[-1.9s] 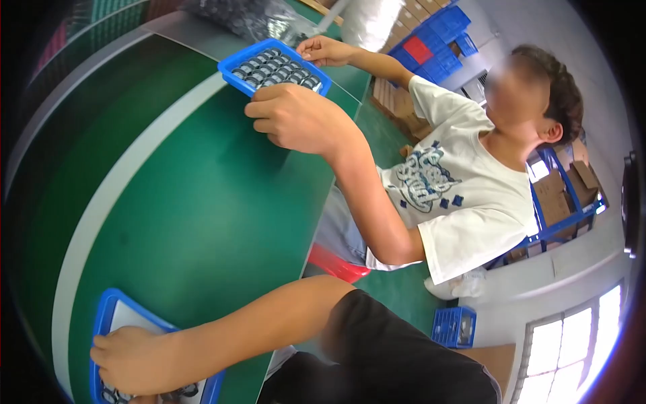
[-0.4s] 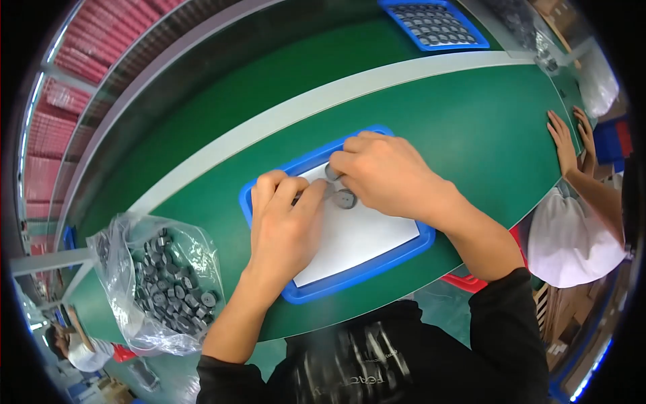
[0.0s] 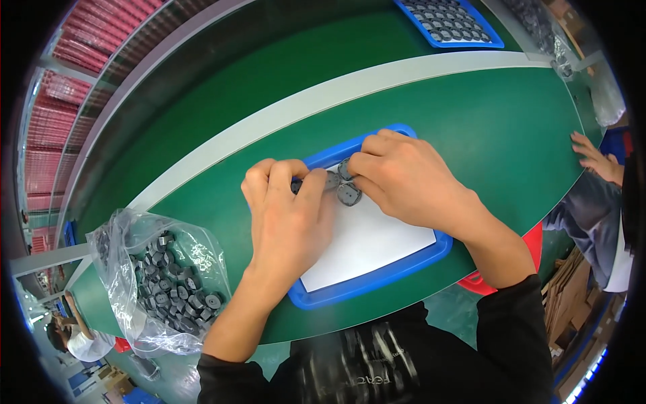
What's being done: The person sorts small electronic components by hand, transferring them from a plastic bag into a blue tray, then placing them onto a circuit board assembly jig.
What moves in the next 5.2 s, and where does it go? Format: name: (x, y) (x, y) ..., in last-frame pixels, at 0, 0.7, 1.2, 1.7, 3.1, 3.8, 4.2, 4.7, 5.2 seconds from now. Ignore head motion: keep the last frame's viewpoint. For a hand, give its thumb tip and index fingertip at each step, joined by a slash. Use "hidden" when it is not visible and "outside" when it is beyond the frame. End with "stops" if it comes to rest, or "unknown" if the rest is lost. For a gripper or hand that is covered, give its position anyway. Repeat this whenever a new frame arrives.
round gray component: (329, 181) (326, 180) (324, 180) (320, 181) (315, 180) (298, 191) stops
round gray component: (346, 169) (339, 169) (347, 170) (346, 169) (343, 169) (321, 180) stops
round gray component: (349, 193) (342, 194) hidden hidden (360, 162) (344, 170) stops
left hand: (319, 198)/(324, 174) (317, 197)/(324, 175) (330, 199)/(338, 184) (337, 188)/(340, 177) (331, 184)/(340, 173) (310, 211)/(309, 157) (295, 231)/(299, 162) (286, 232)/(260, 163) (183, 249)/(169, 228)
right hand: (364, 179)/(367, 174) (345, 203)/(354, 185) (363, 206)/(373, 192) (386, 180)/(392, 176) (376, 165)/(379, 165) (362, 172)/(362, 156) (379, 174)/(375, 157) (395, 174)/(386, 151) (209, 272)/(180, 256)

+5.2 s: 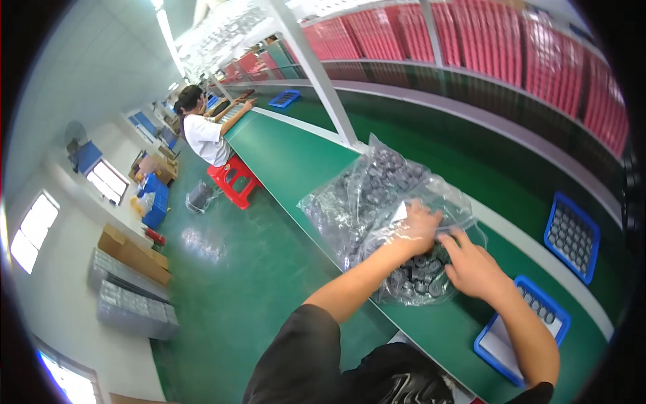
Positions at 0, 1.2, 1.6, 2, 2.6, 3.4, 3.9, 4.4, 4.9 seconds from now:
clear plastic bag of components: (392, 222) (388, 225) (409, 229) stops
round gray component: hidden (461, 236) (585, 313) (568, 346) (564, 363) (555, 324) stops
round gray component: hidden hidden (451, 254) (468, 274) (488, 298) (527, 316) (543, 316) (547, 320) (542, 315)
left hand: (426, 236)/(435, 217) (422, 239)/(428, 228) (449, 266)/(456, 251) (458, 304)/(473, 289) (464, 302)/(481, 290) (501, 316)/(513, 314) (521, 320)/(530, 318) (524, 319)/(532, 316) (421, 252)/(429, 239)
right hand: (450, 272)/(448, 245) (466, 241)/(463, 234) (584, 322)/(586, 301) (563, 352)/(570, 341) (555, 372)/(563, 363) (556, 335)/(558, 331) (556, 334)/(559, 329) (575, 322)/(577, 317) (582, 320)/(583, 316)

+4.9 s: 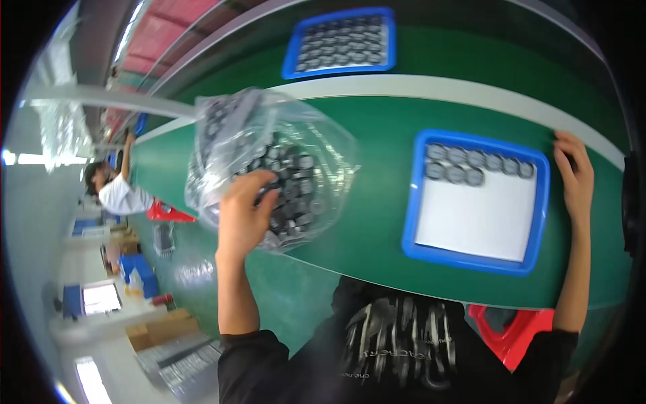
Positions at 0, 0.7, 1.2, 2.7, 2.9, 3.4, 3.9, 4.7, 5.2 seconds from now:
left hand: (274, 192)/(272, 174) (282, 200)/(284, 177) (367, 229)/(367, 219) (297, 175)/(294, 163) (291, 173)/(287, 161) (300, 179)/(300, 169) (316, 184)/(314, 171) (387, 164)/(376, 133) (375, 179)/(374, 162)
right hand: (560, 153)/(558, 146) (566, 165)/(564, 157) (552, 162)/(551, 153) (557, 161)/(557, 154) (531, 166)/(534, 157) (533, 161)/(535, 156) (528, 165)/(530, 157) (540, 154)/(541, 149) (544, 153)/(545, 147)

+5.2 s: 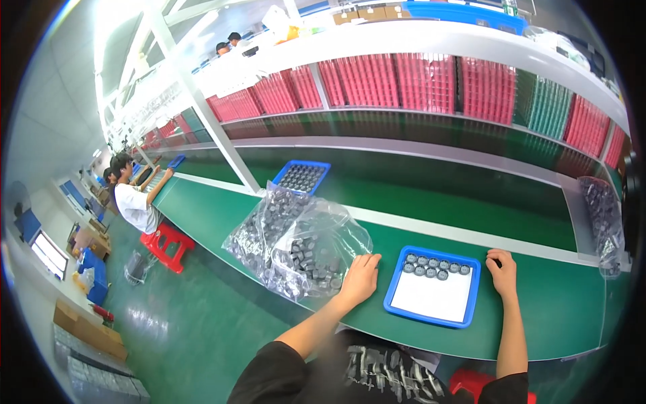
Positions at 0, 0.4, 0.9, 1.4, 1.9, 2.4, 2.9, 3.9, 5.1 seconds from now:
round gray component: hidden (377, 262) (374, 262) (456, 284) (453, 274) stops
left hand: (376, 270)/(379, 258) (374, 270)/(378, 263) (363, 268)/(368, 265) (444, 289)/(446, 288) (439, 282)/(449, 276) (426, 275)/(437, 268) (324, 262)/(325, 253) (337, 262)/(344, 255) (333, 252)/(338, 243)

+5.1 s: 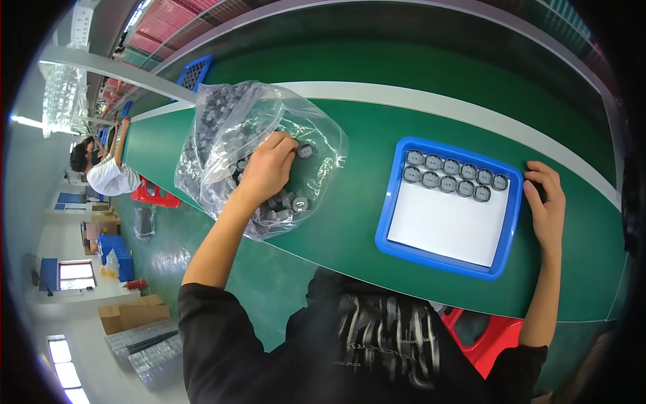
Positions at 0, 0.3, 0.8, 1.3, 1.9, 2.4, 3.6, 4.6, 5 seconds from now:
round gray component: hidden hidden (298, 140) (492, 215) (496, 204) hidden hidden hidden (499, 201)
left hand: (297, 158)/(301, 143) (305, 145)/(307, 139) (292, 151)/(294, 145) (480, 226)/(488, 224) (487, 209)/(491, 209) (350, 165)/(347, 144) (347, 214)/(349, 198) (408, 211)/(411, 201) (405, 199)/(400, 191)

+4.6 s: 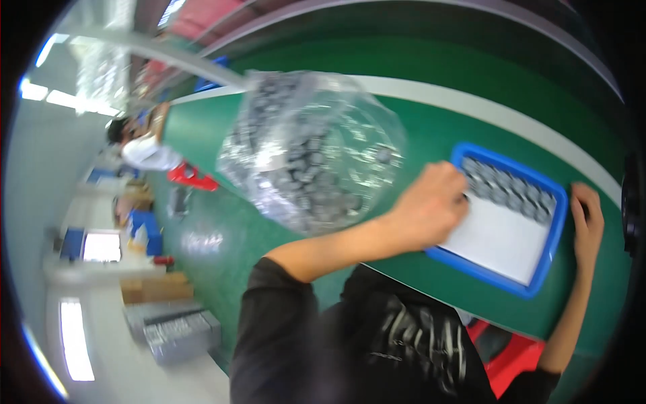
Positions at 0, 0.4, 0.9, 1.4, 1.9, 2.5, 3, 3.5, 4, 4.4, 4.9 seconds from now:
round gray component: hidden hidden hidden hidden (348, 154) (448, 219) (450, 212) stops
round gray component: hidden hidden hidden hidden hidden hidden hidden (344, 198) (348, 162) (361, 159) (442, 233)
left hand: (452, 215)/(455, 205) (450, 202)/(445, 194) (362, 150)/(357, 134) (365, 161)/(366, 145) (343, 163)/(344, 155) (434, 228)/(441, 228) (437, 222)/(444, 219) (337, 203)/(349, 184) (332, 167)/(343, 159) (355, 170)/(357, 161) (428, 240)/(432, 237)

